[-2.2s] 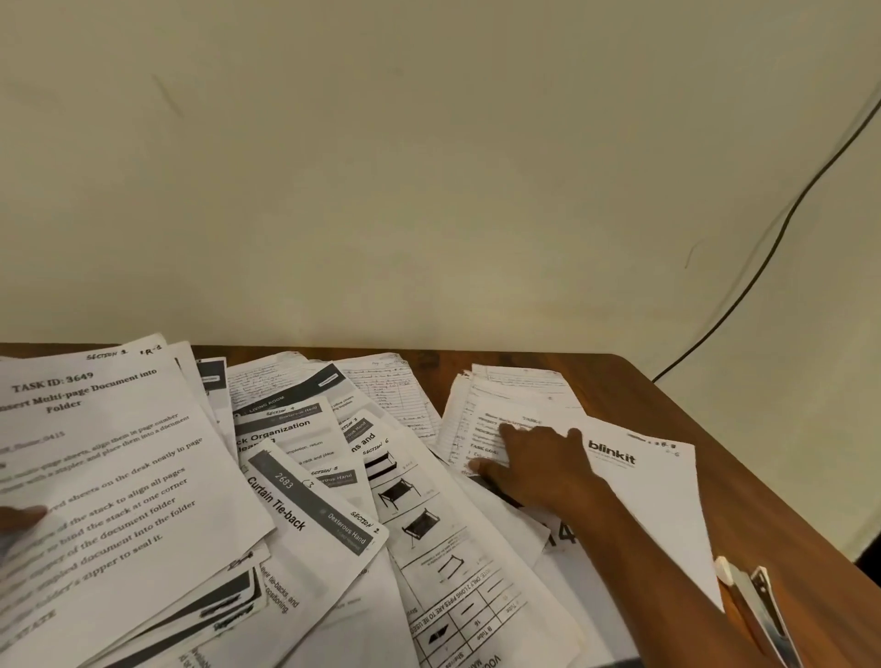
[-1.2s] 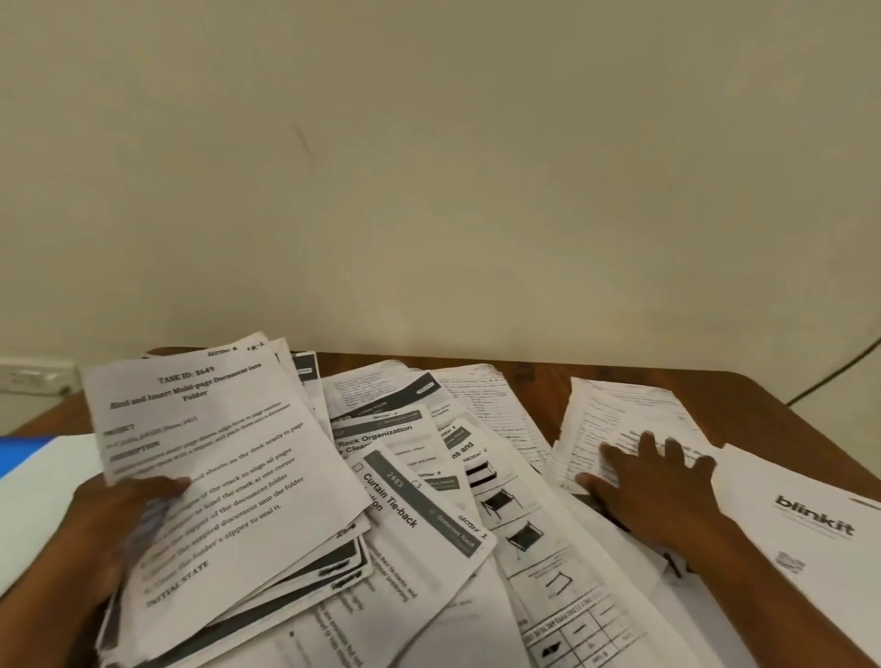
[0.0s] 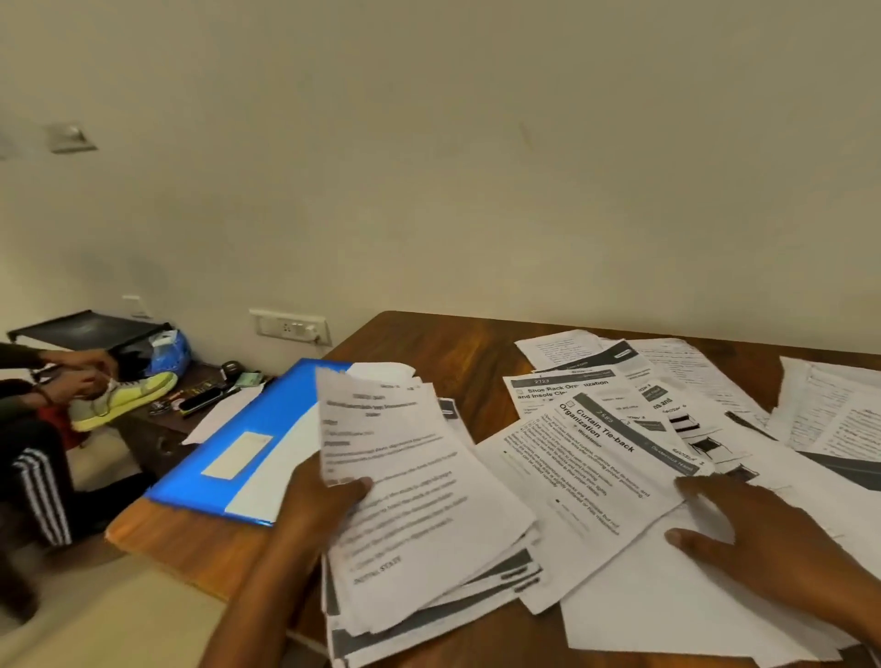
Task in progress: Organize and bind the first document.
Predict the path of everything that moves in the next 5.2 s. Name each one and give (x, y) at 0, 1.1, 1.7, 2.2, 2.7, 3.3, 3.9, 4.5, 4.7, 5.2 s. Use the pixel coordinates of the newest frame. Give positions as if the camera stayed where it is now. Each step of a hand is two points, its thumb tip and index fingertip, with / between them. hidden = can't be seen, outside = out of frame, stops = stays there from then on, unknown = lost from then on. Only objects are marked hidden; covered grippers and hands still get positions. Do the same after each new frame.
stack of papers headed Task ID 3649: (417, 503) (422, 496) hidden hidden (439, 488) (488, 492) (497, 505) (493, 500) (497, 500) (497, 494)
Curtain Tie-back sheets: (585, 496) (677, 391) (635, 399) (596, 406) stops
sheet with rack assembly diagrams: (736, 461) (736, 461) (736, 461) (736, 461) (713, 507) (709, 505) (730, 474) stops
printed small items task sheet: hidden hidden hidden hidden hidden (776, 585) (737, 503) (778, 548) (793, 549) (760, 563)
right hand: (676, 524)/(676, 473) (753, 382)/(770, 377) unknown

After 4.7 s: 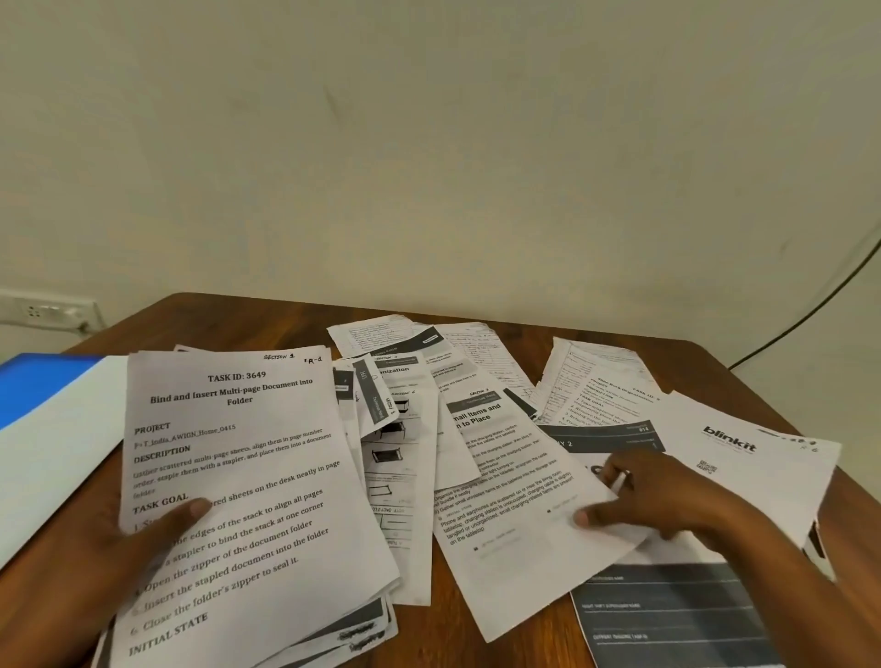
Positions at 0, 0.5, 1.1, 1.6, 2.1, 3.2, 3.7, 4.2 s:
printed small items task sheet: (520, 510) (499, 527) (424, 598) stops
2659 Change Pillow Covers sheet: (454, 368) (454, 368) (454, 368) (470, 372) (537, 387) (488, 518) (480, 519) (472, 495)
left hand: (218, 502)/(199, 461) (218, 503)/(187, 459) (208, 510)/(187, 453) (232, 495)/(199, 449) (226, 502)/(194, 461) (218, 497)/(195, 460) (214, 514)/(196, 468) (205, 520)/(170, 457)
right hand: (571, 518)/(594, 485) (520, 471)/(536, 478) (497, 421)/(530, 390) (539, 380)/(551, 385) (641, 427)/(641, 421) (542, 505)/(566, 471) (467, 413)/(481, 407) (484, 378)/(481, 389)

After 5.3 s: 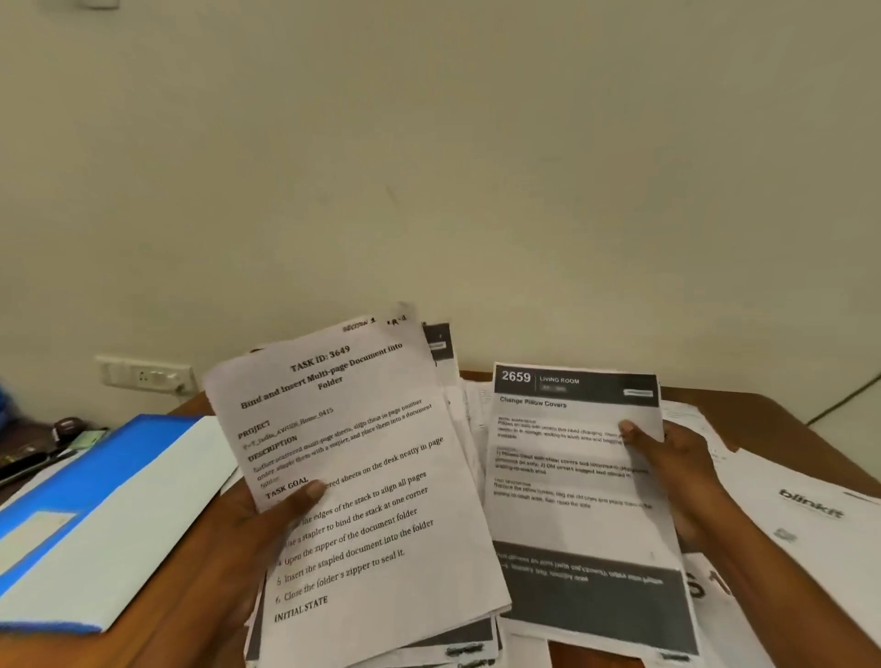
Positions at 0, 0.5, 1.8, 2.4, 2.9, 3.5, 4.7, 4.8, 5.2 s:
stack of papers headed Task ID 3649: (361, 489) (484, 496) (517, 465) (524, 474) (509, 490) (476, 527) (494, 528) (498, 530) (502, 521)
white blinkit sheet: (815, 551) (815, 551) (815, 551) (815, 551) (815, 551) (815, 551) (795, 549) (808, 536) (796, 450)
2659 Change Pillow Covers sheet: (585, 503) (622, 509) (666, 390) hidden hidden hidden hidden hidden hidden
WS 14 sheet with dark bands: (716, 613) (716, 613) (716, 613) (716, 613) (716, 613) (728, 657) (684, 602) stops
left hand: (323, 491)/(320, 469) (452, 495)/(433, 469) (487, 475)/(455, 442) (523, 489)/(479, 435) (487, 482)/(466, 461) (445, 541)/(424, 520) (476, 529)/(462, 505) (479, 531)/(465, 507) (479, 529)/(458, 498)
right hand: (616, 420)/(617, 420) (627, 407)/(599, 418) (588, 436)/(604, 427) (579, 435)/(588, 424) (690, 423)/(677, 438) (742, 557)/(778, 531) outside outside outside

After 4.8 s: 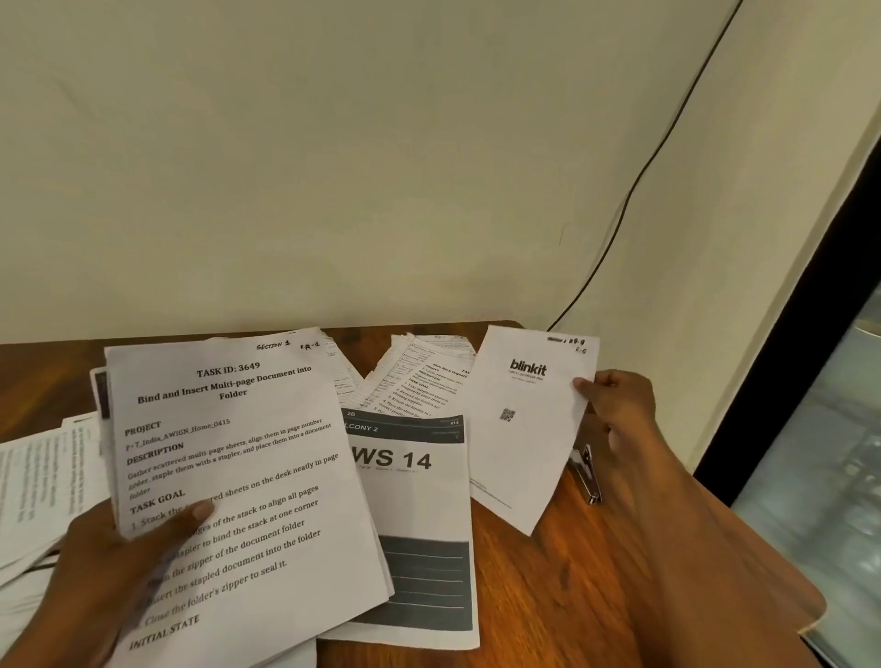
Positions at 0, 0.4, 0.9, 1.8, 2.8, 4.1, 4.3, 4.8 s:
stack of papers headed Task ID 3649: (245, 503) (247, 492) (229, 482) (234, 489) (240, 491) (271, 502) stops
white blinkit sheet: (523, 424) (486, 355) (384, 310) (313, 458) (192, 573) hidden hidden hidden
white shoe rack task sheet: (434, 388) (434, 388) (434, 388) (434, 388) (434, 388) (441, 409) (448, 405) (441, 395)
left hand: (216, 512)/(202, 490) (212, 511)/(190, 483) (204, 495)/(169, 472) (204, 497)/(174, 477) (198, 510)/(178, 477) (220, 508)/(217, 482) (219, 514)/(214, 487) (227, 512)/(213, 488)
right hand: (572, 385)/(581, 387) (568, 282)/(566, 279) (480, 212)/(478, 212) (365, 354)/(362, 366) (331, 357)/(310, 375) (483, 406)/(498, 392) (488, 404)/(506, 395) (494, 384)/(498, 389)

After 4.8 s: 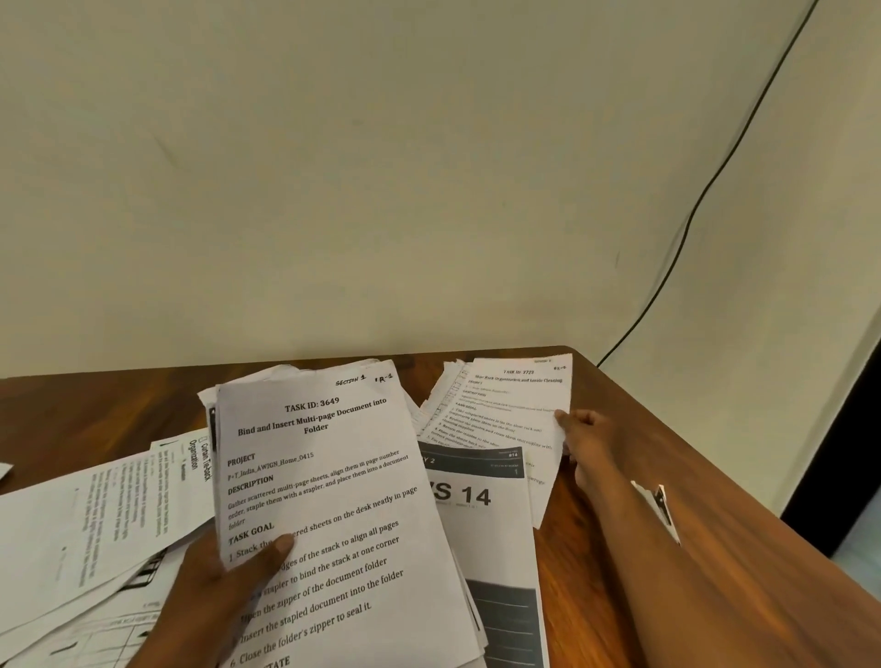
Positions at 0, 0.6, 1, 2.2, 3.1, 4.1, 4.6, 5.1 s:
stack of papers headed Task ID 3649: (341, 530) (333, 525) (336, 523) (333, 518) (329, 440) (313, 454) (313, 450) (264, 448)
white shoe rack task sheet: (502, 427) (528, 375) (532, 344) (399, 410) hidden hidden hidden hidden
left hand: (299, 541)/(286, 516) (297, 539)/(281, 510) (311, 545)/(290, 511) (280, 540)/(273, 508) (260, 471)/(244, 441) (266, 514)/(262, 502) (276, 530)/(271, 511) (238, 528)/(231, 502)
right hand: (555, 414)/(559, 420) (595, 362)/(595, 358) (601, 309)/(603, 307) (425, 423)/(410, 415) (403, 403)/(408, 390) (355, 488)/(357, 476) (359, 506)/(359, 490) (403, 491)/(389, 494)

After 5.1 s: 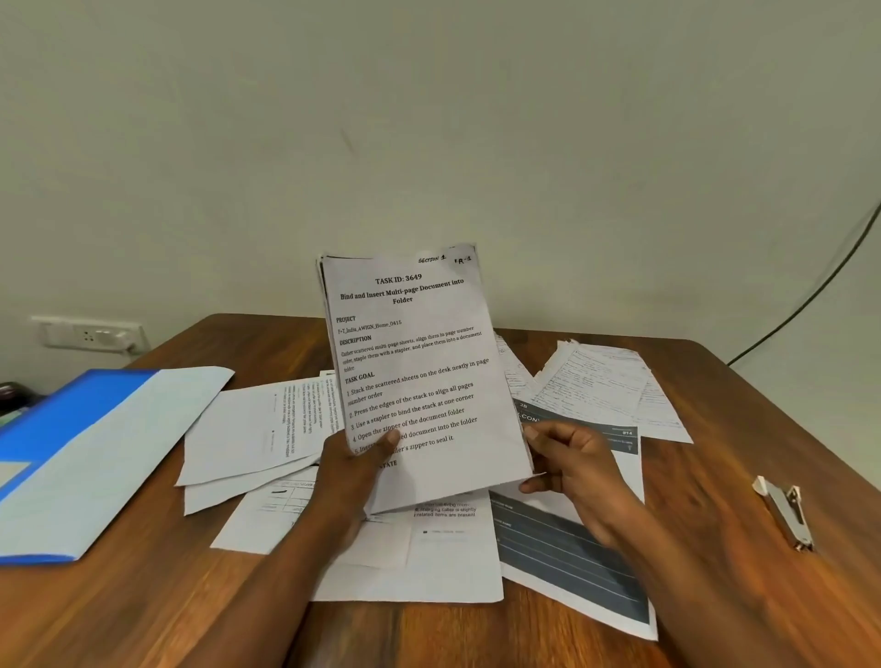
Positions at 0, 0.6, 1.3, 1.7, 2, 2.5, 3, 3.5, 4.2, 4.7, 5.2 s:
stack of papers headed Task ID 3649: (420, 379) (437, 396) (487, 374) (492, 388) stops
left hand: (398, 436)/(392, 417) (417, 454)/(414, 425) (404, 438)/(414, 424) (428, 461)/(410, 421) (432, 466)/(404, 420) (431, 455)/(405, 434) (412, 443)/(404, 436) (409, 448)/(418, 431) (424, 449)/(423, 432) (417, 456)/(427, 436) (418, 458)/(414, 448)
right hand: (530, 433)/(516, 434) (518, 446)/(516, 425) (524, 413)/(521, 391) (515, 420)/(520, 404) (517, 416)/(520, 405) (519, 418)/(524, 399) (522, 420)/(524, 401) stops

